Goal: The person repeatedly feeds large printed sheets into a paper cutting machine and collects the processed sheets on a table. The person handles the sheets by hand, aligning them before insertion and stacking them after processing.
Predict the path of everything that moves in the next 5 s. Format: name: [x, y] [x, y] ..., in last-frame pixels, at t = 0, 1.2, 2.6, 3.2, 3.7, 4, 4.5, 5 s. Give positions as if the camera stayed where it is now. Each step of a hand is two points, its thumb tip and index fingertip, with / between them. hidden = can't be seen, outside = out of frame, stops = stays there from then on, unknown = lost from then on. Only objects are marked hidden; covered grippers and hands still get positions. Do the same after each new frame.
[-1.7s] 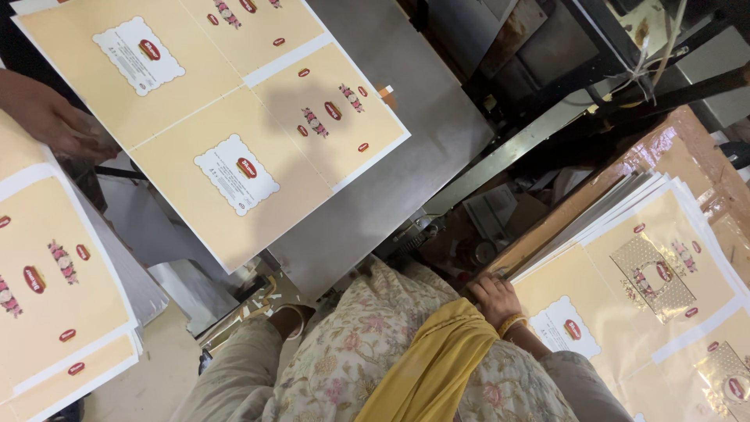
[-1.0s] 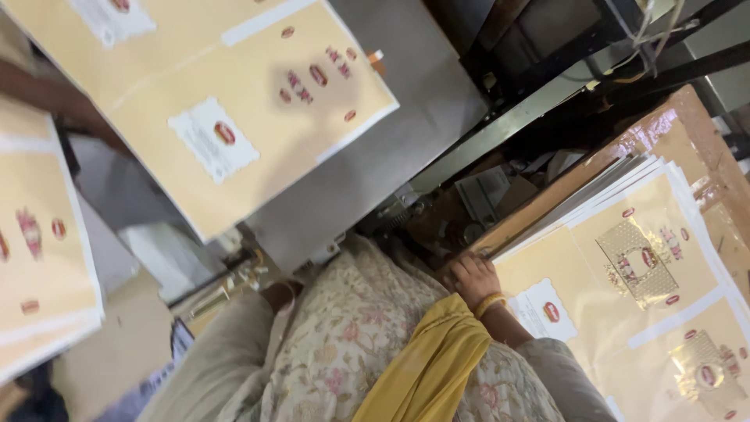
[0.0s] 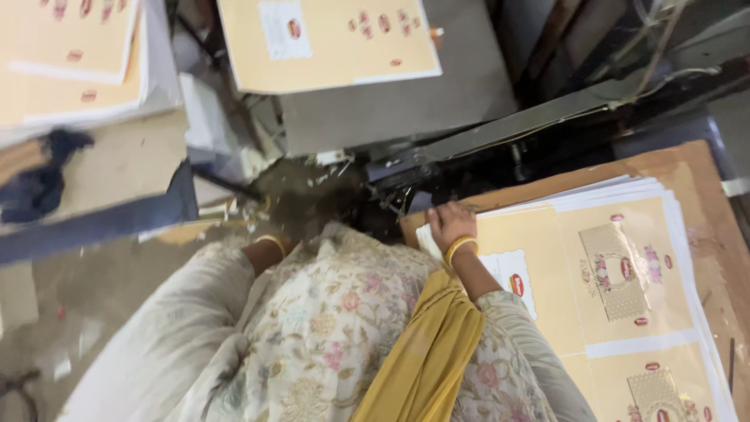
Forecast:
cream printed packaging sheet: [330, 41] [330, 41] outside outside outside outside stops
left hand: [303, 238]/[303, 235] [322, 227]/[323, 220] [623, 57]/outside [481, 261]/[496, 269] [458, 302]/[485, 281] [443, 239]/[451, 229] [351, 219]/[351, 212] [444, 168]/[454, 153]
right hand: [431, 213]/[438, 214] [586, 134]/[602, 134] outside outside outside [597, 239]/[632, 211] outside [721, 51]/[735, 54]

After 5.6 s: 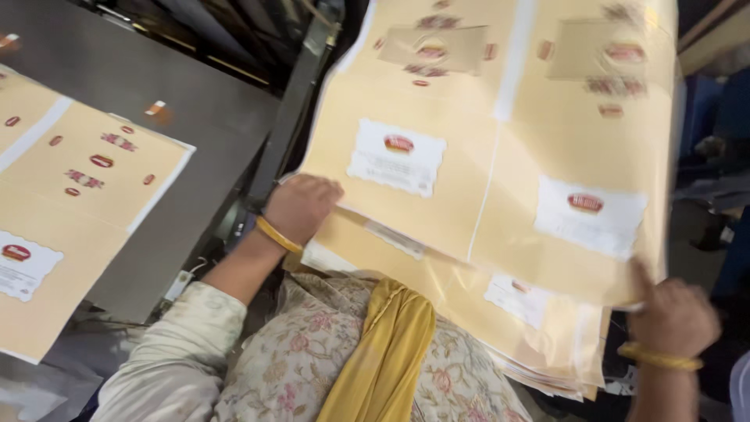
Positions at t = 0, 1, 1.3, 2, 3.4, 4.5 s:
cream printed packaging sheet: [498, 129] [491, 198] [491, 198] [491, 198] hidden hidden
cream printed packaging sheet: [64, 199] [64, 199] [64, 199] outside [471, 184] [441, 52]
cream printed packaging sheet: hidden hidden hidden hidden [110, 67] outside
left hand: [326, 197]/[334, 186] [342, 260]/[342, 248] [259, 267]/[257, 258] [246, 263]/[244, 254] [331, 244]/[332, 217] [232, 284]/[231, 277]
right hand: [648, 278]/[653, 275] [453, 219]/[440, 189] [285, 55]/[261, 11] outside [541, 326]/[542, 295] outside

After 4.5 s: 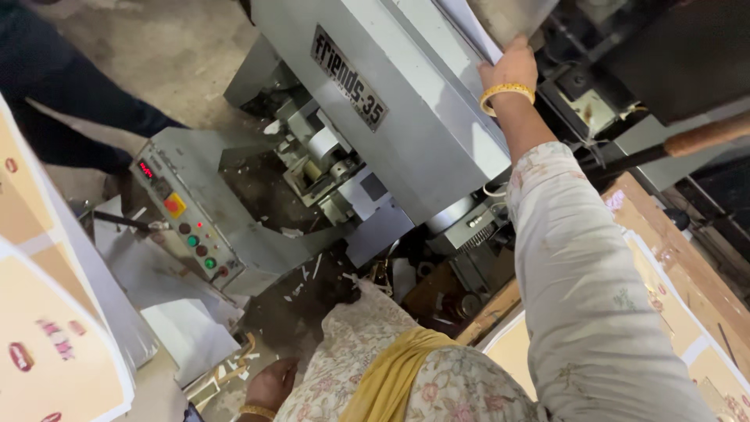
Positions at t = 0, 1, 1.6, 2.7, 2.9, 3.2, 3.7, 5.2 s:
cream printed packaging sheet: [469, 26] [694, 408] outside [678, 335] [678, 335] [678, 335] [678, 335] hidden
cream printed packaging sheet: hidden [313, 293] [313, 293] [486, 69] [465, 50] [438, 69] [711, 378] outside
left hand: [296, 367]/[298, 357] [498, 330]/[518, 325] [441, 392]/[463, 387] [327, 368]/[331, 357] [324, 358]/[332, 349] [357, 304]/[360, 286] [460, 279]/[490, 257] [324, 348]/[327, 331]
right hand: [481, 69]/[512, 47] outside outside [489, 90]/[517, 59] [474, 93]/[497, 77] [516, 116]/[517, 102] outside [509, 174]/[520, 133]

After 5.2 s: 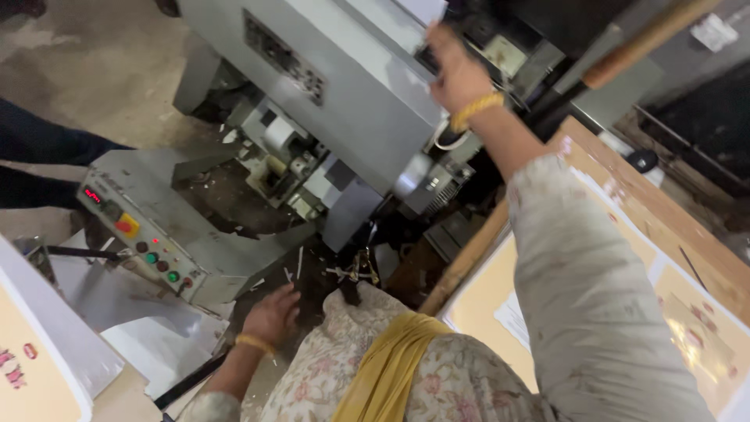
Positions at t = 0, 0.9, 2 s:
cream printed packaging sheet: [424, 9] [303, 5] [561, 301]
left hand: [298, 311]/[299, 294] [340, 233]/[341, 200] [399, 321]/[408, 286]
right hand: [435, 87]/[434, 39] [469, 85]/[465, 70] outside

